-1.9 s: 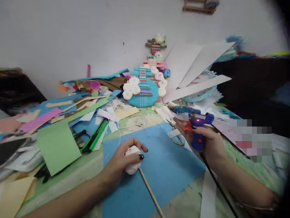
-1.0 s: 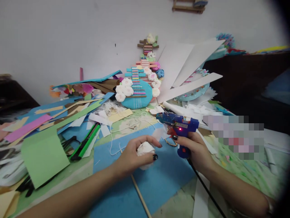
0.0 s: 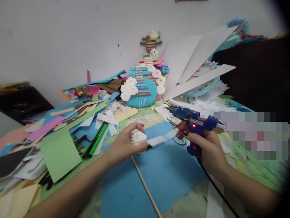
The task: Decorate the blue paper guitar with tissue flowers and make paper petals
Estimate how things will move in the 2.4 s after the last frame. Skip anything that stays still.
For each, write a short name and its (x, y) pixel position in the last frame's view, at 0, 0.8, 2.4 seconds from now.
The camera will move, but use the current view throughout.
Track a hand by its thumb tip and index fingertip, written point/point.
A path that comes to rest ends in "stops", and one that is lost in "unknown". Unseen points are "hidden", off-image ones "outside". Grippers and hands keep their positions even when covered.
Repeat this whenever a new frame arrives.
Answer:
blue hot glue gun: (196, 125) hidden (180, 149)
white tissue strip: (162, 139) (150, 146) (150, 146)

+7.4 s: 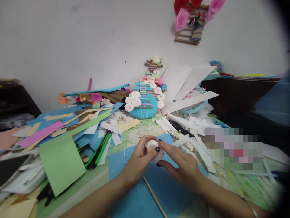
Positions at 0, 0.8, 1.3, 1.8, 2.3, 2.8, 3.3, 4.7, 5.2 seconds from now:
white tissue flower: (154, 150) (161, 146) (161, 147) (154, 141) (148, 133) (151, 137) (151, 138) (162, 149) (163, 150)
white tissue strip: (166, 153) (166, 153) (166, 153) (166, 153) (158, 151) (175, 142) (182, 144) hidden hidden
left hand: (159, 146)/(156, 140) (163, 152)/(158, 136) (163, 152)/(159, 136) (156, 142)/(151, 131) (149, 134)/(146, 128) (151, 138)/(149, 130) (151, 138)/(149, 130) (163, 154)/(158, 140) (162, 151)/(162, 141)
right hand: (161, 160)/(160, 143) (167, 156)/(166, 139) (167, 155)/(166, 140) (178, 141)/(176, 134) (162, 152)/(155, 151) (172, 144)/(170, 147) (175, 142)/(175, 143) (168, 152)/(163, 144) (169, 151)/(165, 142)

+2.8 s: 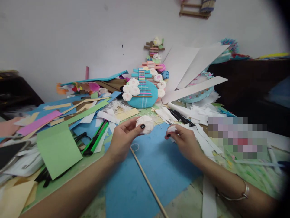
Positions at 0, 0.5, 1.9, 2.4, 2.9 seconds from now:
white tissue flower: (145, 125) (145, 126) (157, 138) (158, 139) (153, 145)
white tissue strip: (171, 130) (177, 132) hidden hidden hidden
left hand: (145, 125)/(143, 117) (145, 126)/(144, 118) (158, 142)/(154, 129) (156, 139)/(157, 129) (161, 152)/(157, 130)
right hand: (169, 132)/(166, 136) (172, 131)/(171, 132) (163, 140)/(158, 132) (164, 140)/(161, 131) (161, 141)/(163, 139)

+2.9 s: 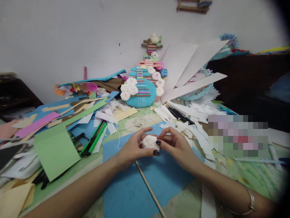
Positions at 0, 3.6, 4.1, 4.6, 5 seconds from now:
white tissue flower: (150, 144) (136, 130) (137, 130) (138, 131) (143, 134)
left hand: (158, 152)/(155, 129) (142, 137)/(139, 126) (142, 136)/(139, 126) (143, 138)/(140, 126) (147, 142)/(145, 128)

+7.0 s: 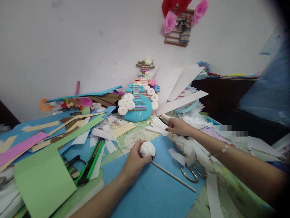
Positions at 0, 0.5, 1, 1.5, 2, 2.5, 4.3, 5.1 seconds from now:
white tissue flower: (147, 150) (147, 151) (147, 150) (150, 152) (155, 156) (160, 168) (143, 160) (143, 160)
bunch of folded white tissue strips: (158, 127) (153, 124) (140, 128) stops
pile of colored paper sheets: (53, 136) (53, 136) (53, 136) (53, 136) (53, 136) (53, 136) (34, 138) (34, 142)
left hand: (154, 157)/(149, 143) (153, 158)/(150, 144) (154, 158)/(150, 145) (157, 164)/(154, 142) (162, 172)/(158, 150) (163, 184)/(161, 156) (96, 123)/(83, 123) unknown
right hand: (167, 130)/(168, 127) (156, 127)/(157, 125) (144, 118)/(147, 120) (164, 130)/(165, 130) (165, 134)/(165, 131) (169, 133)/(170, 134) stops

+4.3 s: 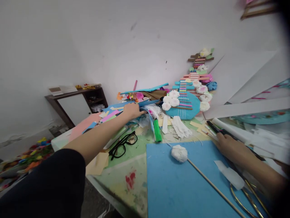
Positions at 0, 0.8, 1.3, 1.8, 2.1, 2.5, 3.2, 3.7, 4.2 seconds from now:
white marker with pink band: hidden hidden (139, 122) (144, 125) (183, 148) (180, 156) (178, 146) (181, 145) (210, 153)
white marker pen: hidden hidden hidden (139, 136) (182, 163) (190, 153) (211, 146) (211, 139) (211, 139)
right hand: (218, 142)/(219, 143) (221, 141)/(220, 143) (221, 141)/(220, 143) (219, 140)/(219, 137) (192, 146)/(184, 143) (197, 141)/(192, 143) (205, 136)/(207, 147) (189, 153)/(185, 147) (199, 145)/(191, 153)

